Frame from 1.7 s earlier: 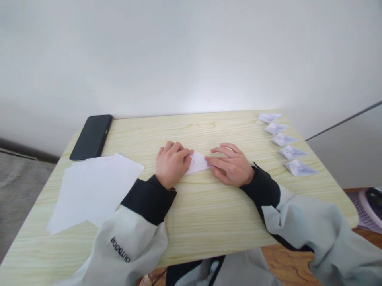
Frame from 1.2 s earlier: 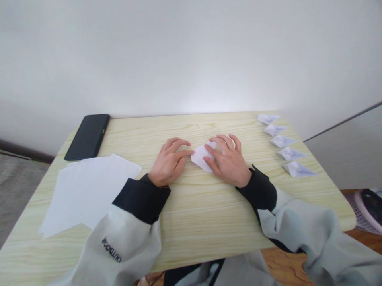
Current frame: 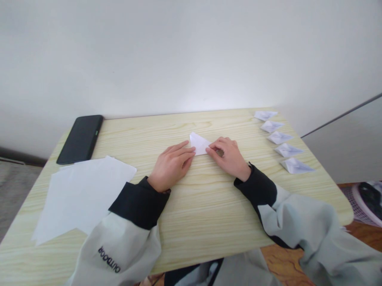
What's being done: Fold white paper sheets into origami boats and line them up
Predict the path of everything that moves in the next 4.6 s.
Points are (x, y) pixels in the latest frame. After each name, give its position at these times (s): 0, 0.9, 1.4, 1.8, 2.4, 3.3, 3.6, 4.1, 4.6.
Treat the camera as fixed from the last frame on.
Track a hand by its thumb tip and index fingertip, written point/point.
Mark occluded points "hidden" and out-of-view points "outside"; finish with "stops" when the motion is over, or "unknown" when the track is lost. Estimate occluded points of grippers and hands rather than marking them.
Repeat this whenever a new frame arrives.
left hand: (192, 157)/(196, 155) (193, 163)/(197, 162) (193, 165)/(198, 159) (194, 166)/(198, 162) (195, 166)/(197, 161) (195, 166)/(200, 160) stops
right hand: (206, 149)/(208, 152) (208, 149)/(209, 152) (209, 148)/(211, 151) (209, 149)/(211, 150) (208, 148)/(210, 150) (210, 148)/(211, 149) (211, 147)/(211, 149) (208, 150)/(210, 144) (215, 148)/(210, 141)

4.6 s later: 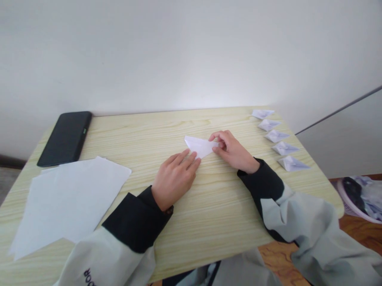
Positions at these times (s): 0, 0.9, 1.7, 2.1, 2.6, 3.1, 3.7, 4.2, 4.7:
partly folded white paper boat: (201, 147) (199, 147) (196, 148) (197, 150) (198, 153) (198, 154) (197, 156) stops
left hand: (194, 171)/(201, 162) (194, 169)/(203, 160) (192, 170)/(202, 162) (193, 169)/(203, 164) (195, 159)/(191, 144) (196, 160)/(191, 143) (190, 155)/(192, 146) (191, 155)/(191, 153) (188, 160)/(193, 157)
right hand: (215, 149)/(210, 142) (207, 151)/(206, 150) (209, 148)/(205, 146) (206, 149)/(205, 142) (200, 158)/(201, 144) (200, 159)/(199, 146) (200, 160)/(199, 148) (203, 154)/(201, 153) (207, 157)/(201, 157)

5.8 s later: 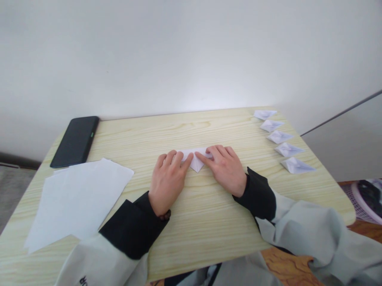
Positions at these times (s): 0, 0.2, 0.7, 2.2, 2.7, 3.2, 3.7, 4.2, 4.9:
left hand: (183, 166)/(192, 155) (184, 166)/(194, 154) (186, 163)/(193, 154) (181, 162)/(181, 153) (185, 157)/(184, 152) (190, 157)/(188, 146) (190, 161)/(188, 151) (189, 157)/(188, 157) (184, 154)/(181, 146)
right hand: (205, 161)/(196, 154) (204, 160)/(197, 154) (200, 160)/(197, 156) (210, 161)/(204, 153) (203, 157)/(203, 156) (197, 149)/(197, 142) (199, 156)/(197, 147) (198, 154)/(203, 156) (204, 145)/(200, 146)

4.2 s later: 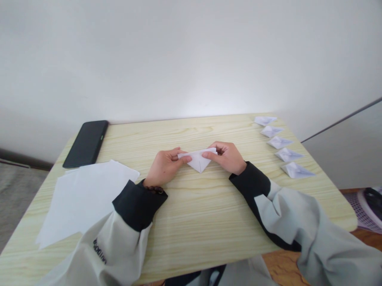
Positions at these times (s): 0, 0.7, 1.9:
partly folded white paper boat: (198, 158) (198, 153) (194, 150)
left hand: (193, 157)/(192, 157) (190, 153)/(186, 147) (186, 156)/(193, 153)
right hand: (203, 154)/(207, 157) (208, 146)/(204, 148) (209, 156)/(200, 158)

